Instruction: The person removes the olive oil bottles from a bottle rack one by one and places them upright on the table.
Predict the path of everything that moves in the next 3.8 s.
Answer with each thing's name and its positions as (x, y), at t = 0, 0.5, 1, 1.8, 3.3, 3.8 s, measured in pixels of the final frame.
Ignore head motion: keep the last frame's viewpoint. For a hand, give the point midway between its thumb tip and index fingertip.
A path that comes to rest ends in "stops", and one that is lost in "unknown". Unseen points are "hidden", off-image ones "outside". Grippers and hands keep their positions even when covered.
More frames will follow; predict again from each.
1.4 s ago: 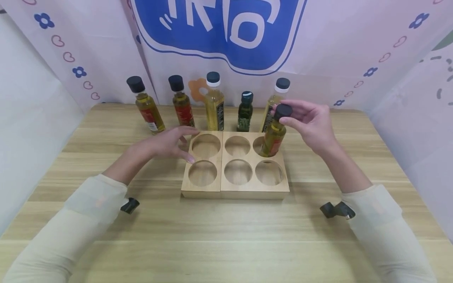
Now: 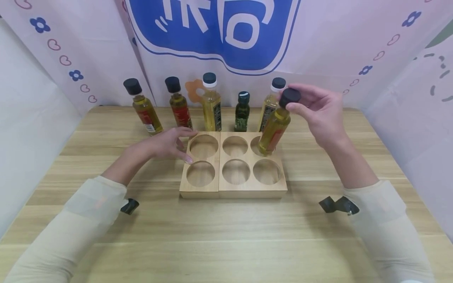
olive oil bottle with red label and black cap: (277, 125) (284, 118) (292, 114) (300, 113) stops
right hand: (280, 97) (290, 85) (300, 80) (307, 78) (301, 86) (302, 87)

